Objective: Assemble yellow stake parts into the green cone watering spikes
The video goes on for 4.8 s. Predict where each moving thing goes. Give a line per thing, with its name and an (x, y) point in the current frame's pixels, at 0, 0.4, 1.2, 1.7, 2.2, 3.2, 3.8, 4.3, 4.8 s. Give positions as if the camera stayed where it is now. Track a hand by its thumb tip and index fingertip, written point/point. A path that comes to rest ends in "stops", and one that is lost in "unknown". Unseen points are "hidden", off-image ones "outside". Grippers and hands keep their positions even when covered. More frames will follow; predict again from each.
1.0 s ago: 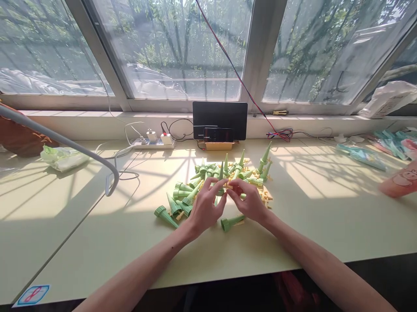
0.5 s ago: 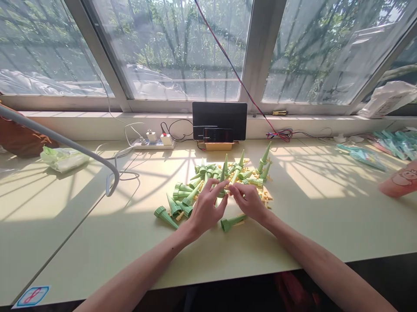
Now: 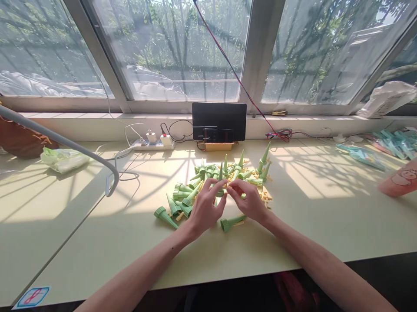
right hand: (229, 189)/(229, 191) (230, 188)/(234, 199) (228, 189)/(228, 193) (230, 187)/(236, 199) (229, 190)/(228, 189) (231, 187)/(236, 198) (229, 190)/(227, 190) (229, 190)/(228, 192) (230, 189)/(232, 197)

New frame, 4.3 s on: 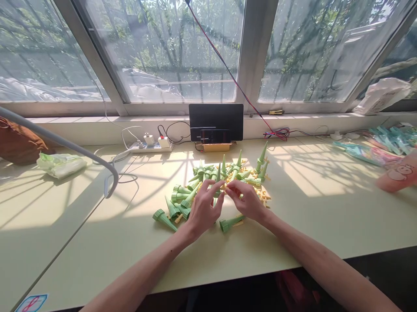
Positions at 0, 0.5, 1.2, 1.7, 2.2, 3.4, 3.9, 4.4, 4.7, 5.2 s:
green cone watering spike: (218, 184) (219, 183) (216, 183) (219, 187) (222, 189) (228, 200) (219, 189) (219, 190) (218, 195) (219, 196)
left hand: (223, 193)/(227, 183) (224, 194)/(226, 184) (228, 191)/(224, 189) (231, 196)/(227, 192) (230, 197)/(227, 198) (224, 200)/(232, 197) (229, 196)/(226, 195) (230, 198)/(226, 196) stops
right hand: (228, 190)/(227, 193) (228, 190)/(231, 197) (228, 190)/(226, 189) (231, 188)/(226, 184) (232, 188)/(226, 184) (231, 188)/(226, 189) stops

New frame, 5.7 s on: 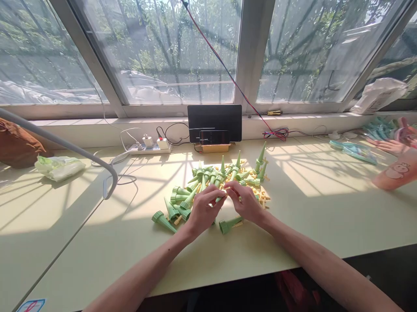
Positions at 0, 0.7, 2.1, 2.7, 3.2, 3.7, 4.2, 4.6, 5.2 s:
green cone watering spike: (219, 198) (220, 200) (216, 193) (221, 196) (258, 174) (240, 142) (238, 155) (240, 152) (240, 152)
left hand: (225, 197)/(228, 198) (224, 199)/(229, 200) (224, 194)/(225, 193) (221, 198)/(225, 187) (227, 202)/(230, 200) (231, 208)/(237, 205) (231, 208)/(237, 207) (229, 206)/(235, 206) (238, 223)/(228, 223)
right hand: (229, 190)/(225, 192) (229, 190)/(225, 193) (229, 187)/(227, 189) (223, 198)/(219, 195) (253, 176)/(253, 174) (244, 133)/(245, 139) (240, 146)/(242, 149) (240, 144)/(245, 137) (242, 180)/(243, 187)

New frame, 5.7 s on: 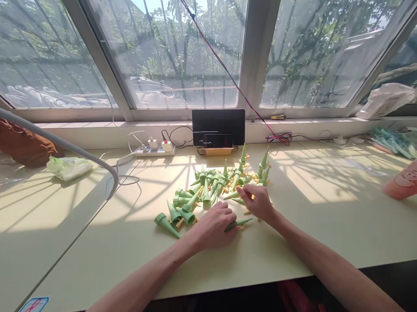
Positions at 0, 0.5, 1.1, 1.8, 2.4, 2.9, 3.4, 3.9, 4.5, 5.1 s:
green cone watering spike: (235, 224) (229, 210) (222, 195) stops
small yellow stake part: hidden hidden hidden hidden (244, 195) (240, 193) (235, 195) (235, 195) (230, 199) (229, 199)
left hand: (237, 226)/(229, 230) (232, 209)/(228, 215) (224, 188)/(224, 194) (224, 189)/(222, 187) stops
right hand: (239, 189)/(252, 201) (249, 180)/(250, 190) (237, 192)/(236, 195) (246, 186)/(245, 190) (243, 196)/(243, 201) (241, 193)/(241, 197) (236, 197)/(236, 196) (238, 197)/(237, 197) (234, 201)/(233, 200) (233, 200)/(233, 201)

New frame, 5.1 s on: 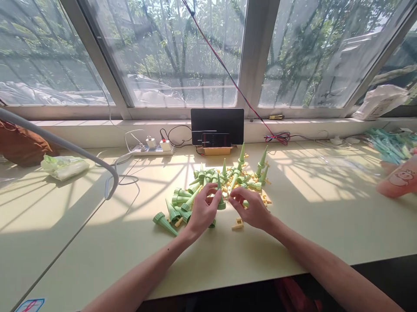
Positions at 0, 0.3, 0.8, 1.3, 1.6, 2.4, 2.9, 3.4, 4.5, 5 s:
left hand: (223, 190)/(221, 189) (224, 191)/(221, 190) (225, 195)/(221, 195) (225, 197)/(222, 194) (223, 195)/(220, 191) (224, 197)/(221, 191) (228, 200)/(226, 189) (228, 200)/(228, 193) (226, 199)/(228, 194) (226, 198)/(229, 191)

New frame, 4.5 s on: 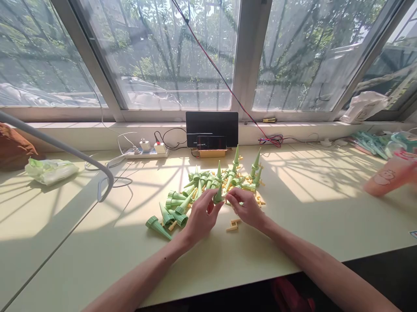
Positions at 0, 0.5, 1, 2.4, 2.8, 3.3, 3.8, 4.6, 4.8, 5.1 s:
green cone watering spike: (218, 195) (217, 196) (221, 192) (224, 202) (223, 200) (222, 198) (219, 197) (223, 198) stops
left hand: (221, 202)/(223, 197) (220, 200)/(223, 193) (210, 190)/(213, 195) (222, 200)/(214, 215) (225, 204)/(217, 213) (225, 204)/(218, 211) (221, 200)/(220, 206) (215, 190)/(217, 210) (218, 193)/(220, 214) (218, 194)/(215, 214)
right hand: (227, 196)/(229, 203) (225, 198)/(226, 205) (232, 192)/(232, 197) (228, 196)/(233, 208) (227, 196)/(236, 208) (228, 196)/(238, 207) (228, 199)/(233, 209) stops

